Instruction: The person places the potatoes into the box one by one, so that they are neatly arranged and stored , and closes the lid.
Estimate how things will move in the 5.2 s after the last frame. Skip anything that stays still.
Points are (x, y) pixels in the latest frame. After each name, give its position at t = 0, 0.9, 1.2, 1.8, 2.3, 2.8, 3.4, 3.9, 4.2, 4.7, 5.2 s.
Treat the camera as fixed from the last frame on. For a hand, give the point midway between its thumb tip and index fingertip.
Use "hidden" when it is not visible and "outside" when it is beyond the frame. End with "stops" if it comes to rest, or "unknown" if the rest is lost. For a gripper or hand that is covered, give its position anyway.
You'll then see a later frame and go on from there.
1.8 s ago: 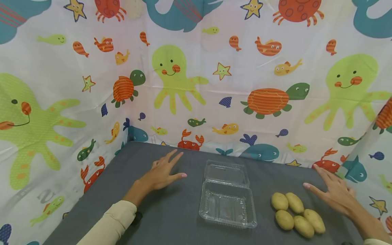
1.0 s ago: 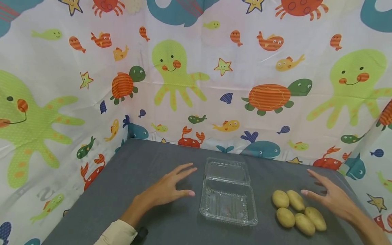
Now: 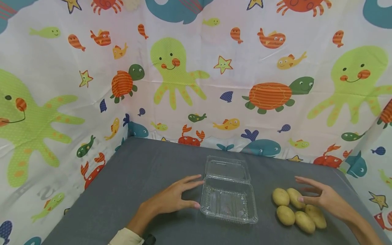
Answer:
oblong yellow potato: (296, 198) (296, 198) (296, 198) (296, 198) (296, 198) (296, 197) (298, 195) (299, 193) (299, 192) (296, 190) (291, 189)
right hand: (295, 185) (292, 194) (293, 195) (293, 195) (293, 194) (293, 193) (295, 190) (297, 189) (296, 188) (294, 186) (289, 186)

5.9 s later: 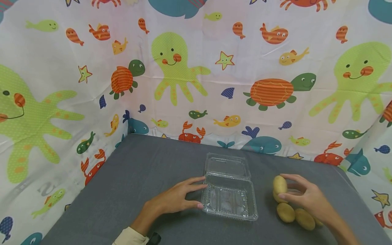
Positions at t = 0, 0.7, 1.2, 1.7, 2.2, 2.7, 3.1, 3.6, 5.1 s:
oblong yellow potato: (280, 185) (269, 185) (263, 185) (256, 187) (251, 188) (245, 188) (239, 189) (232, 189) (218, 191)
right hand: (279, 183) (269, 183) (263, 183) (256, 186) (251, 186) (245, 187) (240, 187) (232, 187) (217, 189)

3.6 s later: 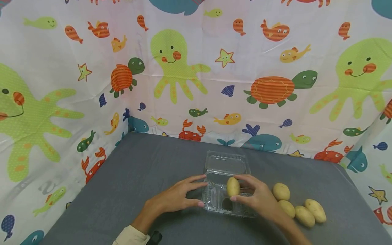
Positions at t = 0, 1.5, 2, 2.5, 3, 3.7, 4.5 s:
oblong yellow potato: (233, 187) (218, 189) (216, 189) stops
right hand: (233, 185) (218, 187) (215, 187) (213, 187) (213, 187) (215, 186) (222, 183)

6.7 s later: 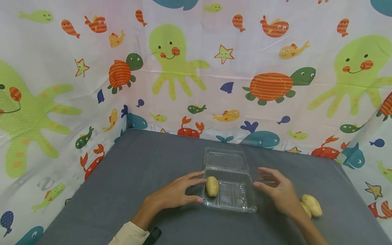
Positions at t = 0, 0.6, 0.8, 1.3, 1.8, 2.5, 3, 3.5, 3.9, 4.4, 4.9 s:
right hand: (257, 175) (269, 176) (271, 176) (274, 178) (275, 180) stops

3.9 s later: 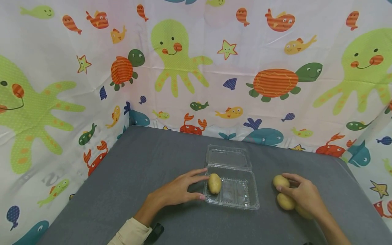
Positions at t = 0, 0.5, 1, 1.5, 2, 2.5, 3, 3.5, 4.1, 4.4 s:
round yellow potato: (281, 182) (281, 182) (281, 182) (280, 179) (275, 178) (271, 178) (267, 177) (261, 176) (252, 177) (247, 178)
right hand: (278, 181) (279, 180) (280, 179) (278, 178) (273, 176) (270, 175) (266, 174) (260, 174) (251, 176) (246, 177)

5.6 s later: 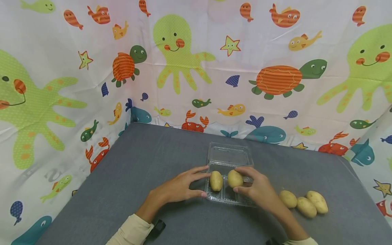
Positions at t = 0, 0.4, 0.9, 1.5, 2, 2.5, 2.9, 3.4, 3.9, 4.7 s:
right hand: (235, 178) (231, 179) (230, 179) (230, 180) (230, 181) (231, 180) (231, 179) (233, 177) (238, 176) (249, 176)

